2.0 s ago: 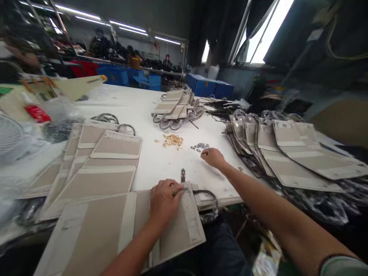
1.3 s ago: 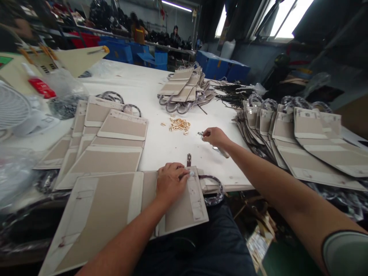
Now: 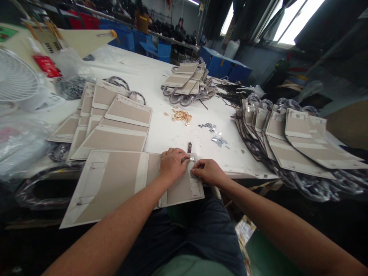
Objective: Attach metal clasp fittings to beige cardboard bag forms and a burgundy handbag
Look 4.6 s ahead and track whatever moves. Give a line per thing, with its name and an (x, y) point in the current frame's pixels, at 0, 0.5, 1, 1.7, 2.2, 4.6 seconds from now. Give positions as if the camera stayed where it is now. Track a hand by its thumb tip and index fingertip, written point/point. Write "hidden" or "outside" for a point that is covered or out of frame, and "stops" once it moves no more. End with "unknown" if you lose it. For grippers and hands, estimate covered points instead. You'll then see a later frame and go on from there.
burgundy handbag panel with beige backing: (141, 181) (141, 181) (140, 181) (140, 182) (142, 184) (143, 190)
hand tool with gray wrapped handle: hidden hidden hidden (212, 157) (202, 151) (191, 151)
left hand: (188, 160)/(189, 159) (189, 160)/(189, 159) (189, 160)/(189, 159) (188, 160)/(189, 159) (189, 159)/(191, 158) (186, 156)/(179, 157)
right hand: (193, 172)/(194, 173) (194, 171)/(195, 172) (192, 173)/(192, 173) (219, 131)/(217, 141) (218, 131)/(215, 141) (194, 132)/(198, 146)

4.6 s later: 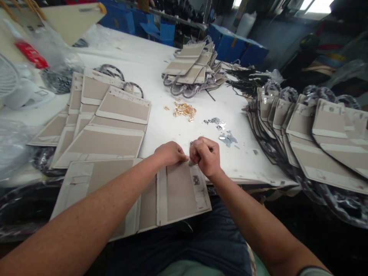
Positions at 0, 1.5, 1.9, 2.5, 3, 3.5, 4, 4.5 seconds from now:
hand tool with gray wrapped handle: (194, 160) (215, 179) (213, 181) (214, 177) (212, 172) (201, 179) (207, 180) (227, 192)
left hand: (189, 158)/(181, 159) (188, 213)/(199, 187) (192, 212)/(200, 186) (192, 211)/(201, 185) (192, 210)/(200, 185) (188, 210)/(199, 186) stops
right hand: (198, 135)/(203, 153) (223, 151)/(221, 166) (216, 155)/(218, 169) (221, 152)/(221, 166) (232, 151)/(229, 162) (190, 154)/(200, 172) (212, 155)/(215, 173) (234, 170)/(233, 189)

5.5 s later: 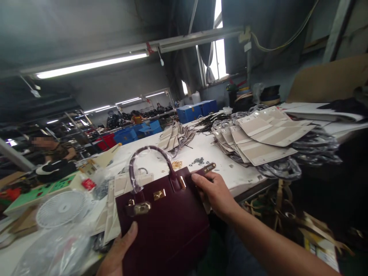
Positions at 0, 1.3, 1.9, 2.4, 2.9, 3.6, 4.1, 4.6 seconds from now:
burgundy handbag panel with beige backing: (167, 226) (194, 211) stops
hand tool with gray wrapped handle: (207, 204) (211, 198) (183, 174) (180, 186) (181, 187) (181, 187) hidden hidden
left hand: (148, 229)/(146, 210) (184, 198)/(179, 198) (182, 198)/(180, 200) stops
right hand: (193, 176)/(198, 189) (200, 186)/(206, 191) (175, 158)/(179, 163) (170, 175)/(175, 177) (170, 177)/(175, 179) (169, 176)/(174, 179) (194, 192)/(190, 190) (203, 185)/(203, 184)

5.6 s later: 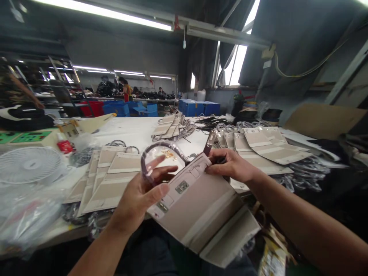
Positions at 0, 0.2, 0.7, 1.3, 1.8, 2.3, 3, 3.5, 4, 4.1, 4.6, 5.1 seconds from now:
burgundy handbag panel with beige backing: (204, 212) (212, 213) (205, 203) (209, 201) (207, 197) (206, 199) (211, 204) (207, 202) (204, 198) (205, 198) (212, 201) (213, 203)
hand tool with gray wrapped handle: (227, 176) (218, 178) (202, 181) (190, 183) (182, 185) (188, 185) (197, 186) hidden hidden hidden hidden (209, 195)
small metal clasp washer: (182, 187) (182, 200) (182, 202) (185, 199) hidden hidden (185, 202) (182, 207) hidden hidden hidden hidden
left hand: (166, 183)/(163, 160) (180, 209)/(182, 197) (183, 205)/(184, 205) (185, 200)/(185, 202) (185, 200)/(185, 204) (184, 202)/(185, 203) (185, 203)/(185, 203) (180, 210)/(180, 210) (185, 204)/(183, 194) (185, 204)/(183, 194) (181, 196)/(181, 188) (181, 194)/(182, 186)
right hand: (208, 170)/(206, 169) (196, 182)/(192, 180) (185, 185)/(181, 182) (194, 167)/(198, 177) (175, 180)/(183, 189) (164, 182)/(174, 188) (189, 173)/(195, 183) (186, 192)/(186, 196) (186, 193)/(187, 199) (186, 193)/(187, 199) (187, 189)/(187, 192) (186, 187)/(188, 190)

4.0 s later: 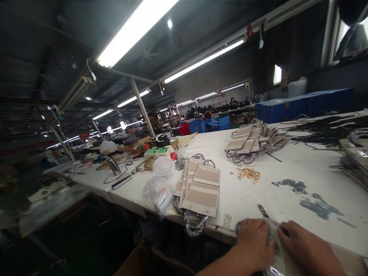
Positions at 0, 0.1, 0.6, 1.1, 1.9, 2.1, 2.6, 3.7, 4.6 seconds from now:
burgundy handbag panel with beige backing: (325, 259) (328, 261) outside outside (337, 273) (337, 274) (331, 271) outside outside
hand tool with gray wrapped handle: hidden hidden hidden (340, 261) hidden hidden hidden hidden (330, 240)
small metal backing plate: hidden hidden hidden hidden (327, 201) (344, 208) (290, 208) (275, 218) (279, 220)
left hand: (281, 247)/(274, 229) (280, 246)/(276, 229) (272, 230)/(272, 219) (271, 228)/(272, 216) (270, 227)/(271, 215) (270, 227)/(271, 214) (272, 229)/(270, 214) (273, 231)/(269, 214) (276, 216)/(272, 216)
right hand: (280, 230)/(282, 240) (280, 230)/(283, 239) (283, 225)/(283, 230) (280, 221)/(283, 227) (329, 205)/(329, 206) (349, 209)/(346, 210) (294, 211)/(294, 213) (280, 220)/(277, 218) (279, 199)/(283, 203)

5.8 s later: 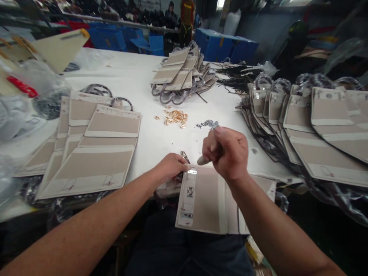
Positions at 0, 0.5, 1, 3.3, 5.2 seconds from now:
burgundy handbag panel with beige backing: (223, 202) (221, 205) (222, 205) outside outside
handbag panel with beige backing: (101, 150) (101, 150) (101, 150) (101, 150) (111, 204)
hand tool with gray wrapped handle: (206, 157) (192, 171) (185, 172) hidden (199, 242)
left hand: (191, 170)/(188, 171) (190, 170)/(187, 171) (189, 171)/(185, 171) (183, 165)/(181, 168) unknown
right hand: (203, 138)/(203, 160) (191, 147)/(195, 166) (179, 156)/(187, 172) (275, 96)/(270, 100) (193, 192)/(187, 190)

